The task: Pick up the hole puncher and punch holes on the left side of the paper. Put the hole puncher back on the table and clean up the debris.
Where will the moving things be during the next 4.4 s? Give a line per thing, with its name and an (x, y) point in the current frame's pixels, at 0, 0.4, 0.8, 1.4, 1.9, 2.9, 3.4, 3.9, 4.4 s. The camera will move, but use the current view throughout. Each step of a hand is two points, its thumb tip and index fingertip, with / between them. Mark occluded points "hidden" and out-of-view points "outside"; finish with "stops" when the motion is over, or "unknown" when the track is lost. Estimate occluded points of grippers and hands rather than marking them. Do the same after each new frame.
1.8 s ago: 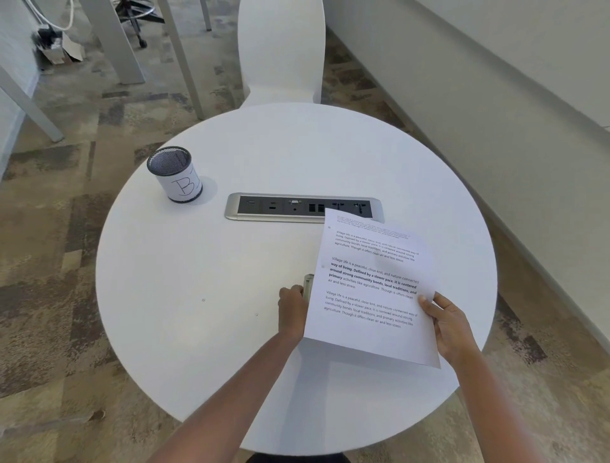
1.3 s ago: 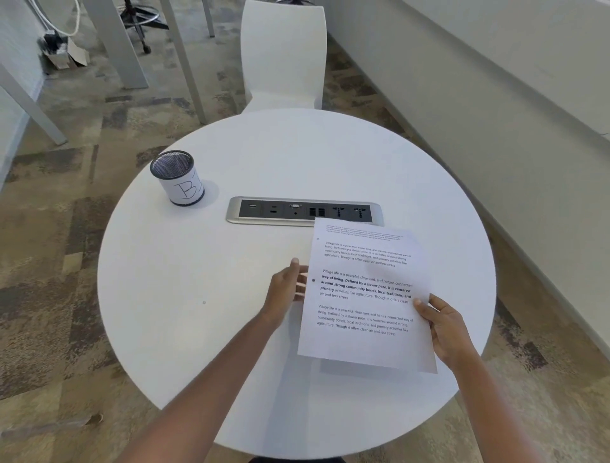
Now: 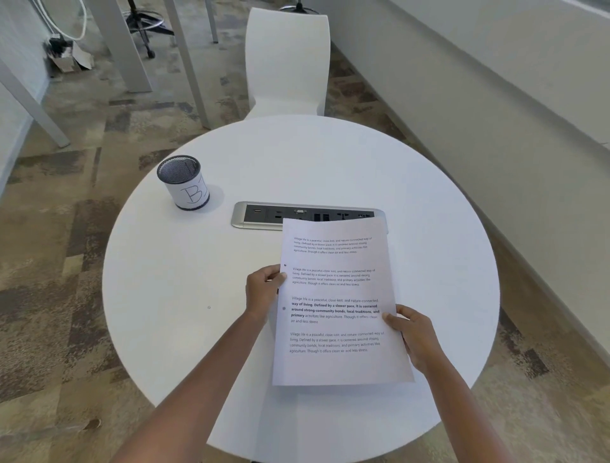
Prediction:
printed sheet of paper: (338, 298) (330, 288) (316, 268) (279, 258) (286, 247) (407, 283) (406, 304) stops
left hand: (282, 277)/(285, 269) (267, 277)/(272, 272) (258, 280)/(261, 277) (225, 268)/(226, 262) (235, 257)/(234, 255) (361, 292)/(366, 295) (359, 313)/(350, 295) (350, 308)/(349, 284) (356, 302)/(351, 283)
right hand: (383, 318)/(380, 311) (372, 311)/(368, 304) (356, 289)/(354, 282) (321, 285)/(316, 279) (330, 272)/(328, 264) (459, 314)/(447, 304) (474, 329)/(464, 307) (470, 330)/(457, 310) (465, 325)/(457, 304)

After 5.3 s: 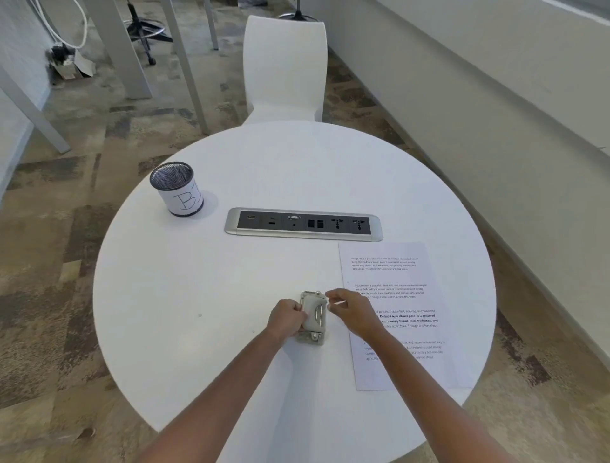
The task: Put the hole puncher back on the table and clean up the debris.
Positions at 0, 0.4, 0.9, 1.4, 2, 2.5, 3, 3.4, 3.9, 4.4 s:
grey metal hole puncher: (313, 317) (309, 308) (329, 307) (432, 268) (455, 268) (453, 273) (459, 271) stops
left hand: (301, 318)/(304, 318) (298, 290)/(309, 291) (323, 282)/(331, 285) (334, 281)/(325, 259) (334, 296)/(324, 271) (330, 294)/(322, 269) (268, 286)/(265, 265) (211, 295)/(208, 275) (175, 305)/(170, 288) (173, 314)/(170, 295)
right hand: (329, 305)/(327, 295) (326, 298)/(317, 283) (337, 307)/(342, 309) (443, 270)/(439, 273) (465, 267)/(468, 267) (464, 272)/(466, 276) (409, 268)/(404, 265) (319, 303)/(313, 300) (256, 324)/(254, 326) (258, 321)/(258, 324)

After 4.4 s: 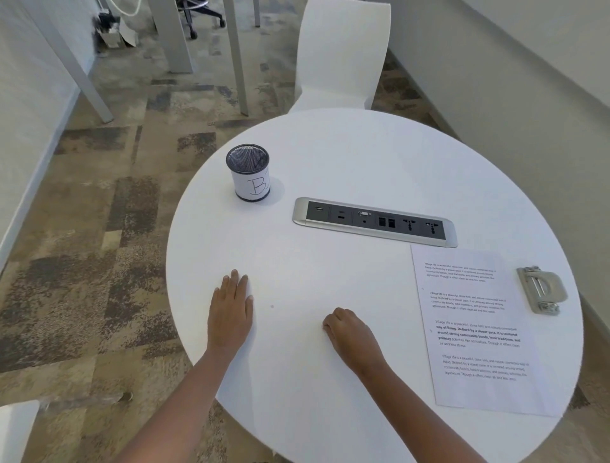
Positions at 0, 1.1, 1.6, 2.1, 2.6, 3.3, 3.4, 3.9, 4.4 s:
tiny paper punch scrap: (325, 326) (262, 158) (257, 155) hidden hidden hidden hidden hidden hidden
tiny paper punch scrap: (272, 305) (272, 305) (272, 305) hidden hidden (269, 305) (272, 295) (269, 186) (256, 157)
left hand: (245, 301)/(240, 282) (245, 262)/(241, 252) (245, 263)/(241, 252) (242, 263)/(241, 252) (244, 268)/(240, 255) (243, 273)/(240, 253) (243, 272)/(240, 253) (244, 259)/(243, 242) (246, 263)/(243, 242)
right hand: (332, 319)/(329, 321) (265, 156)/(263, 161) (264, 156)/(261, 160) (284, 269)/(283, 274) (271, 303)/(272, 302) (277, 319)/(280, 317) (271, 298)/(277, 300) (268, 185)/(270, 189) (262, 155)/(262, 162)

